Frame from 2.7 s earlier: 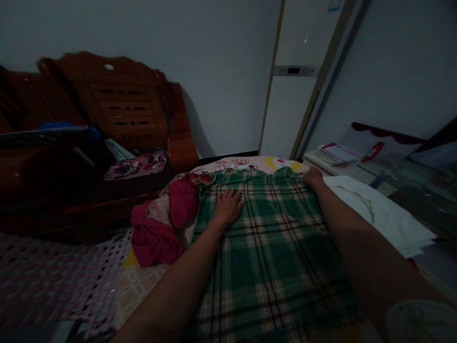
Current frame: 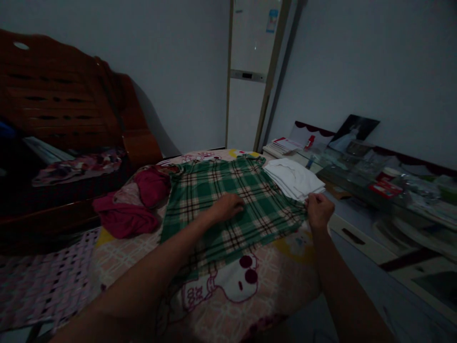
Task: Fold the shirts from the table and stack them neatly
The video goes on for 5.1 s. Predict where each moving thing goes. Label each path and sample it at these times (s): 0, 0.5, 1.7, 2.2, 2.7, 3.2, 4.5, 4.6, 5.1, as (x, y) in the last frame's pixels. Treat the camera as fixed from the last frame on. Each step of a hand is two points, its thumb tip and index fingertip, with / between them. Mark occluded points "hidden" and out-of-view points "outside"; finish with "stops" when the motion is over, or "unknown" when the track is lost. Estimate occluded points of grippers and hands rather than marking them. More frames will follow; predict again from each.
left hand: (240, 209)/(243, 208) (257, 241)/(261, 238) (254, 238)/(257, 239) (260, 246)/(259, 248) (259, 242)/(262, 246) (221, 270)/(224, 270) (233, 238)/(234, 241) (232, 241)/(235, 244) (236, 255)/(240, 260)

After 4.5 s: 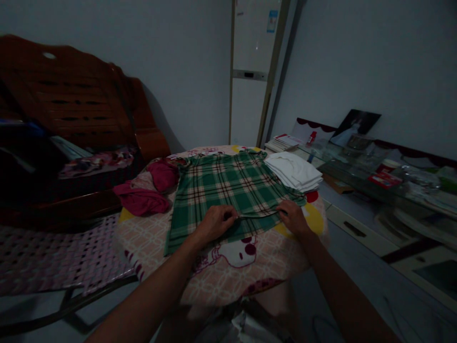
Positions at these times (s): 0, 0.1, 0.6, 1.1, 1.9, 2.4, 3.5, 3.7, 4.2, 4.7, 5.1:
left hand: (234, 218)/(235, 221) (233, 221)/(236, 223) (237, 232)/(240, 237) (207, 213)/(208, 212) (176, 223)/(174, 214) (173, 227)/(171, 218) (168, 239)/(174, 223) (162, 242)/(172, 224) (168, 234)/(171, 217) (250, 210)/(256, 210) (281, 214)/(288, 215)
right hand: (279, 212)/(273, 212) (281, 212)/(275, 212) (287, 216)/(283, 219) (277, 214)/(271, 217) (221, 237)/(224, 241) (218, 239)/(223, 244) (213, 248)/(217, 249) (213, 251)/(213, 250) (211, 251)/(213, 249) (283, 189)/(279, 190) (303, 195)/(300, 193)

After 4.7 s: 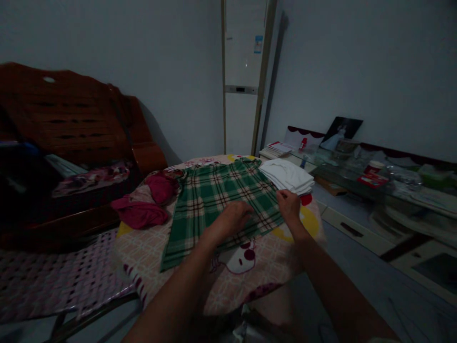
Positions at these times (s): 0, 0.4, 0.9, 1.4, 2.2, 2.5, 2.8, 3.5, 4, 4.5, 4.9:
left hand: (248, 217)/(253, 216) (278, 219)/(285, 220) (283, 223)/(289, 213) (285, 225)/(288, 216) (285, 225)/(290, 215) (286, 225)/(290, 214) (286, 226)/(290, 217) (283, 219)/(286, 214) (186, 199)/(183, 199) (174, 205)/(169, 205) (181, 214)/(173, 221)
right hand: (278, 194)/(274, 196) (298, 199)/(295, 197) (303, 186)/(305, 190) (306, 188)/(307, 189) (299, 210)/(294, 208) (300, 207)/(294, 206) (303, 198)/(301, 197) (292, 188)/(291, 188) (233, 211)/(233, 214) (219, 225)/(218, 222) (218, 225)/(217, 222)

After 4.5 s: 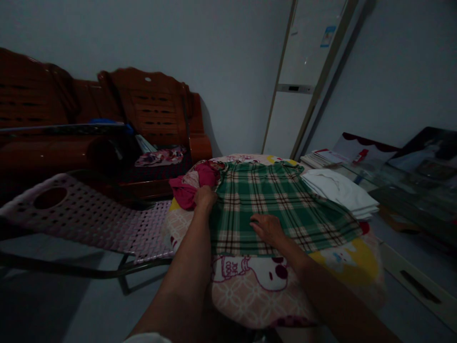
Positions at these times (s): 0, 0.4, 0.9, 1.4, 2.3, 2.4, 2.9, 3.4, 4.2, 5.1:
green plaid shirt: (266, 200) (267, 200) (270, 202) (272, 201) (275, 200) (274, 203) (281, 203) (284, 204) (283, 205) (278, 209)
left hand: (214, 193)/(209, 192) (218, 203)/(211, 208) (231, 218)/(225, 219) (247, 208)/(246, 213) unknown
right hand: (251, 224)/(250, 221) (251, 225)/(249, 221) (249, 217)/(247, 221) (250, 221)/(248, 213) (253, 223)/(246, 212) (255, 223)/(247, 211) (274, 235)/(260, 224) (283, 235)/(266, 221) (267, 190)/(261, 188) unknown

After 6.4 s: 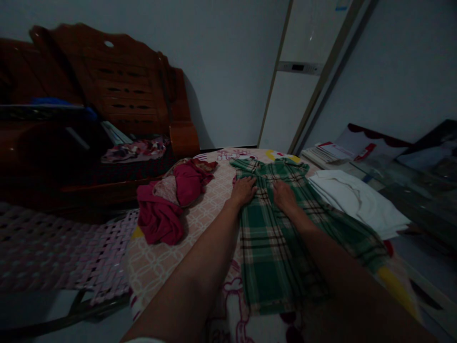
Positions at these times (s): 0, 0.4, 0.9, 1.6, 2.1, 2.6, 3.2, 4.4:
left hand: (256, 188)/(256, 180) (250, 185)/(252, 178) (253, 201)/(255, 189) (263, 211)/(266, 198) (241, 206)/(250, 199) (249, 204)/(253, 197) (256, 208)/(257, 197) (255, 208)/(256, 197)
right hand: (272, 190)/(269, 186) (282, 222)/(277, 213) (293, 275)/(278, 246) (291, 276)/(280, 250) (255, 293)/(248, 287) (254, 296)/(245, 287) (373, 236)/(365, 226) (310, 251)/(306, 250)

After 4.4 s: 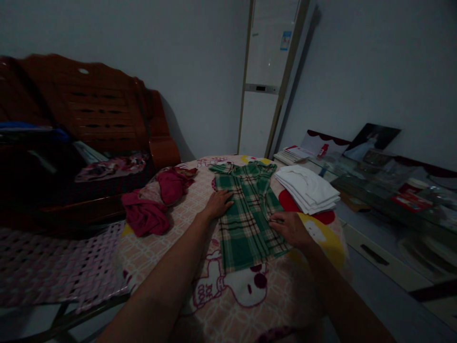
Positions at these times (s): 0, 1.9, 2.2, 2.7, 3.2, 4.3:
left hand: (232, 202)/(233, 194) (242, 204)/(245, 197) (242, 204)/(245, 197) (244, 207)/(252, 202) (263, 232)/(265, 233) (275, 235)/(277, 238)
right hand: (271, 223)/(270, 223) (241, 167)/(243, 166) (249, 166)/(249, 167) (280, 201)/(278, 199) (278, 235)/(274, 223) (308, 235)/(302, 231)

